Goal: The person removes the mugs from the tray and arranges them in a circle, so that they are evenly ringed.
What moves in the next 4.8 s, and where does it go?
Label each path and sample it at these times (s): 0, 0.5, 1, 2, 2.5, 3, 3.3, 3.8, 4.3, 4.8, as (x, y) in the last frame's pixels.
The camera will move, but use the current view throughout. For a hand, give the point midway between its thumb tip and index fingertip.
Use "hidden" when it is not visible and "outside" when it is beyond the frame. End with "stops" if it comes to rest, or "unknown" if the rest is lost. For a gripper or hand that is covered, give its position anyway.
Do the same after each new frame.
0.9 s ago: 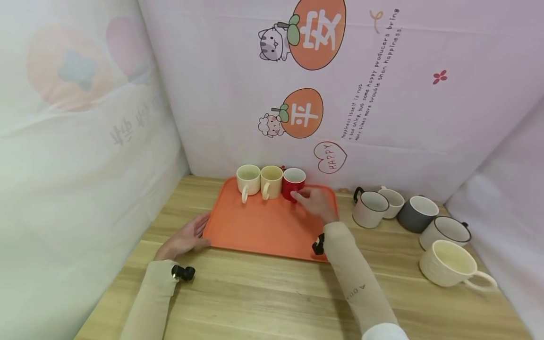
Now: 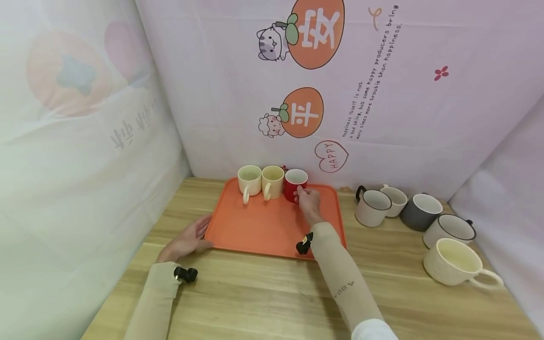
red mug: (295, 185) (303, 194) (331, 211) (429, 264) (432, 274) stops
right hand: (303, 189) (315, 199) (348, 219) (456, 282) (459, 293) (450, 290) (449, 291) (462, 288) (423, 241) (337, 202)

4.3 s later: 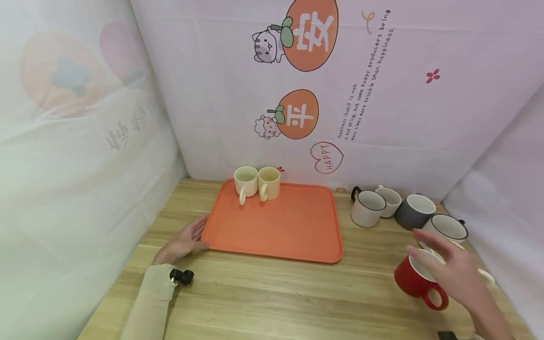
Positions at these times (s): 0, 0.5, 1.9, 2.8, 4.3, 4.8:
small yellow mug: (269, 183) (269, 183) (268, 185) (279, 197) (365, 222) (366, 227)
right hand: (416, 240) (332, 203) (269, 196) (282, 203) (352, 223) (351, 225)

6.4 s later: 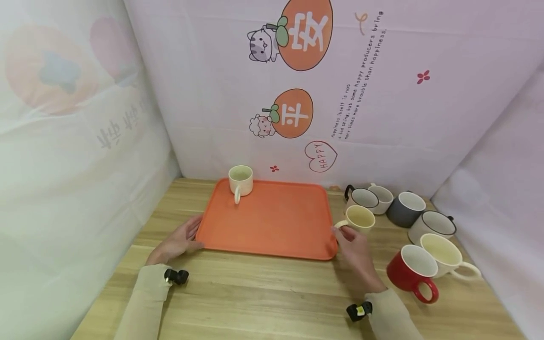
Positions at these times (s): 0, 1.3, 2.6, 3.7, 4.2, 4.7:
small cream mug: (241, 180) (241, 180) (246, 197) (334, 242) (368, 253) (377, 255)
right hand: (340, 227) (245, 197) (261, 207) (352, 259) (380, 272) (383, 271)

